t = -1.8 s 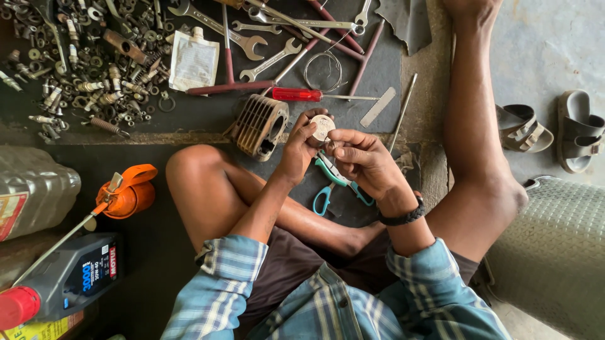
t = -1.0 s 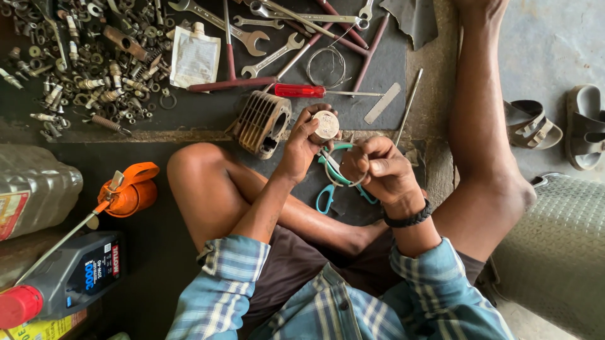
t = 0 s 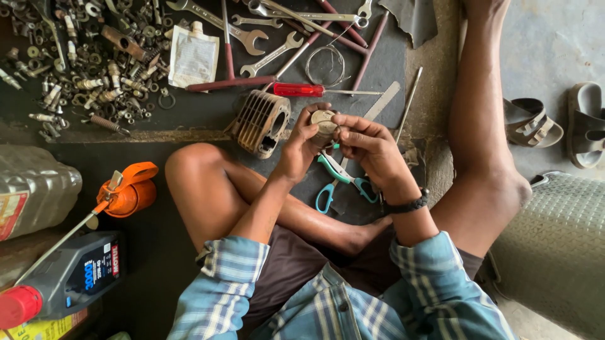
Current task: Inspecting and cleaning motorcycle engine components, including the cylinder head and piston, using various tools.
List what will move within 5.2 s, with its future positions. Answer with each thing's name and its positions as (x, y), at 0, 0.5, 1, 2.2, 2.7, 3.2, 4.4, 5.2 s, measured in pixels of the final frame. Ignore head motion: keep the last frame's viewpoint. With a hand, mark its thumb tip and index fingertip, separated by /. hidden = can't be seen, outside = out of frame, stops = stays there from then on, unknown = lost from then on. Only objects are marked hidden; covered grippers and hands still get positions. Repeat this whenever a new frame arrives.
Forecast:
left hand: (312, 125)/(326, 105) (322, 134)/(331, 107) (322, 134)/(332, 108) (329, 141)/(331, 106) (323, 141)/(325, 105) (330, 144)/(326, 107) (323, 124)/(332, 113) (316, 122)/(320, 118)
right hand: (346, 134)/(337, 120) (347, 134)/(341, 119) (336, 142)/(340, 130) (342, 137)/(342, 118) (343, 137)/(345, 117) (343, 137)/(345, 115) (340, 135)/(346, 121) (319, 142)/(331, 124)

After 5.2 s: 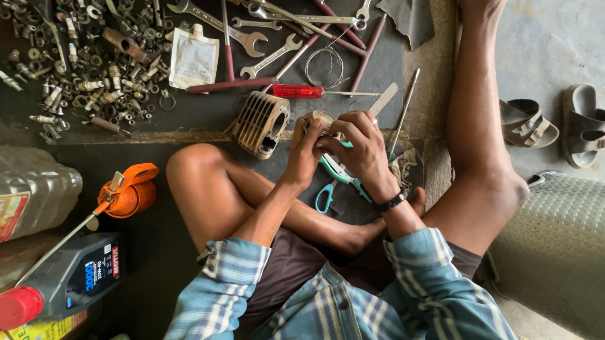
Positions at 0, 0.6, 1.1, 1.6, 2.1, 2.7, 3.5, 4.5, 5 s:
small metal piston: (320, 124) (323, 124) (322, 124) (323, 125) (325, 128) (322, 130) (317, 134) (308, 136) (338, 122)
left hand: (317, 123)/(321, 119) (309, 117)/(325, 120) (323, 121)/(329, 119) (318, 122)/(325, 113) (313, 122)/(328, 118) (305, 116)/(321, 120) (301, 123)/(317, 123) (291, 123)/(311, 121) (293, 108)/(288, 98)
right hand: (320, 143)/(332, 125) (320, 146)/(337, 125) (323, 145)/(337, 122) (326, 141)/(337, 124) (319, 145)/(344, 123) (313, 153)/(341, 128) (311, 151)/(335, 129) (343, 121)/(348, 118) (355, 113)/(331, 118)

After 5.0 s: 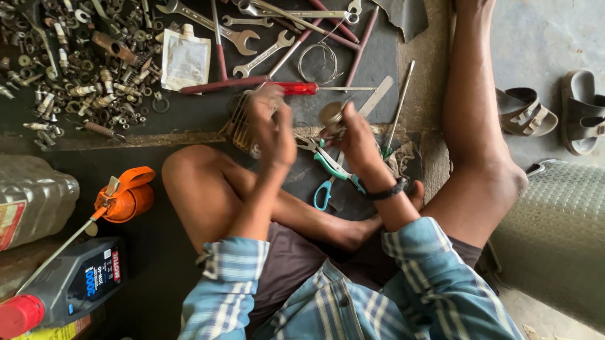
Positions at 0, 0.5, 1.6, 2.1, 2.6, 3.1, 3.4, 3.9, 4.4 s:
small metal piston: (332, 117) (376, 104) (303, 117) (367, 120) (322, 174) (328, 124) (324, 115) stops
finned engine cylinder block: (249, 123) (260, 115) (290, 123) (300, 118) (309, 121) (318, 122) stops
teal-handled pliers: (324, 155) (324, 155) (324, 155) (324, 155) (304, 186) stops
blue-handled scissors: (336, 177) (336, 177) (336, 177) (336, 177) (322, 197) (329, 169) stops
left hand: (285, 105)/(279, 95) (280, 114)/(232, 90) (278, 104)/(268, 110) (288, 93)/(269, 90) (304, 101)/(292, 92) (303, 97)/(297, 86) (302, 117)/(302, 98) (326, 133)/(315, 101) (319, 136)/(307, 92)
right hand: (348, 108)/(325, 114) (395, 91)/(372, 101) (297, 136)/(313, 103) (373, 113)/(371, 98) (318, 183)/(311, 168) (319, 144)/(333, 108) (321, 130)/(334, 97) (337, 118)/(338, 108) (338, 116)/(334, 107)

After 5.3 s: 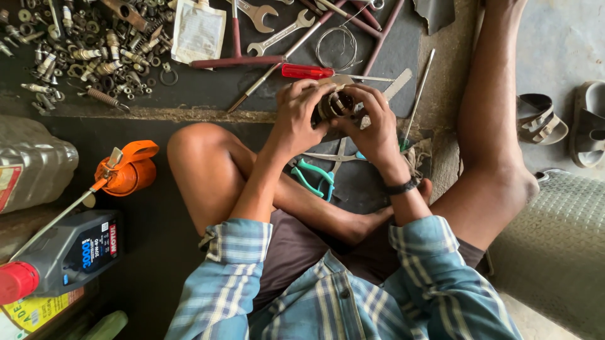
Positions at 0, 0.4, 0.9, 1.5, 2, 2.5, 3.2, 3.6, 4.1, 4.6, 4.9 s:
small metal piston: (337, 105) (339, 105) (341, 105) (343, 112) (358, 95) stops
finned engine cylinder block: (336, 111) (337, 112) (339, 113) (340, 116) (353, 97) (352, 96) (349, 95) (351, 95) (352, 96) (351, 97) (347, 97)
left hand: (331, 121)/(334, 85) (329, 123)/(334, 84) (326, 123)/(338, 86) (332, 151)/(331, 75) (351, 142)/(350, 74) (353, 138)/(340, 83) (338, 107)/(337, 88) (349, 120)/(341, 86) (342, 118)/(339, 76) (343, 114)/(338, 77) (353, 114)/(345, 70)
right hand: (334, 124)/(346, 88) (335, 125)/(352, 87) (340, 127)/(350, 87) (343, 133)/(347, 95) (358, 118)/(367, 78) (359, 118)/(368, 77) (358, 116)/(368, 75) (357, 114)/(370, 76) (370, 111)/(381, 68) (400, 97)/(404, 84) (400, 103)/(404, 90)

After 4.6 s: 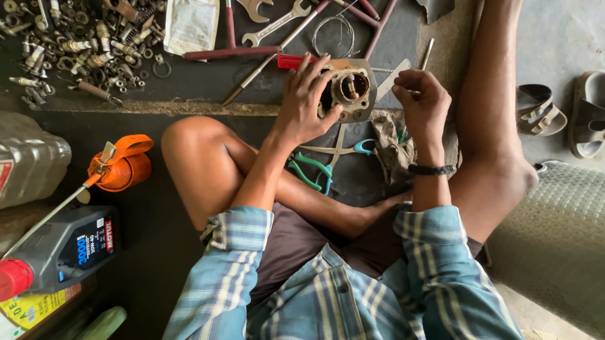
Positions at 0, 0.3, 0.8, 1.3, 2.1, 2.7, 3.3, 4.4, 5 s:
small metal piston: (352, 87) (352, 87) (352, 87) (364, 84) (357, 84) (349, 81) (351, 87) stops
finned engine cylinder block: (347, 91) (343, 91) (337, 91) (341, 88) (334, 89) (329, 87) (331, 91) stops
flat metal feeler gauge strip: (391, 80) (391, 80) (391, 80) (391, 80) (391, 80) (386, 80) (414, 82) (398, 92) (393, 88)
left hand: (339, 108)/(333, 71) (349, 108)/(340, 63) (336, 104)/(332, 72) (341, 103)/(337, 73) (333, 103)/(329, 73) (327, 100)/(325, 70) (332, 109)/(326, 78) stops
right hand: (397, 89)/(401, 76) (398, 95)/(402, 82) (388, 103)/(390, 89) (416, 82)/(418, 80) (385, 99)/(392, 90) (366, 93)/(380, 88) (387, 84)/(398, 85) (366, 92)/(376, 92) (361, 89)/(370, 89)

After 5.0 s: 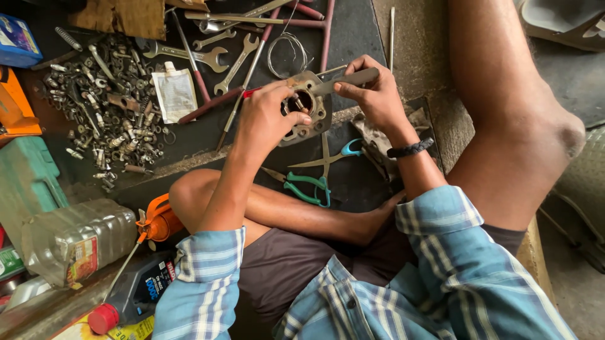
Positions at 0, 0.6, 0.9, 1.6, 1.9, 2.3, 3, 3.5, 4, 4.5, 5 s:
small metal piston: (298, 103) (298, 102) (297, 100) (299, 95) (298, 96) (313, 96) (318, 97) (323, 91) stops
finned engine cylinder block: (302, 108) (302, 107) (299, 106) (301, 102) (299, 105) (311, 107) (312, 106) (319, 100) (320, 97) stops
flat metal feeler gauge strip: (345, 81) (338, 82) (337, 83) (362, 75) (367, 65) (313, 164) (299, 150) (298, 146) (286, 147) (281, 148) (281, 149)
left hand: (310, 120)/(294, 96) (311, 120)/(297, 95) (308, 117)/(288, 100) (308, 114)/(290, 86) (305, 115)/(284, 88) (315, 109)/(287, 85) (317, 112)/(293, 74) (310, 77)/(298, 68) (309, 75)/(297, 68) (306, 71)/(299, 61) (308, 72)/(300, 64)
right hand: (336, 85)/(348, 80) (326, 90)/(337, 82) (329, 88)/(340, 81) (357, 74)/(366, 66) (386, 78)/(395, 74) (321, 162)/(321, 146) (311, 149)/(317, 134) (311, 144)/(316, 132) (303, 148)/(308, 137) (295, 146)/(300, 137) (291, 145)/(296, 134)

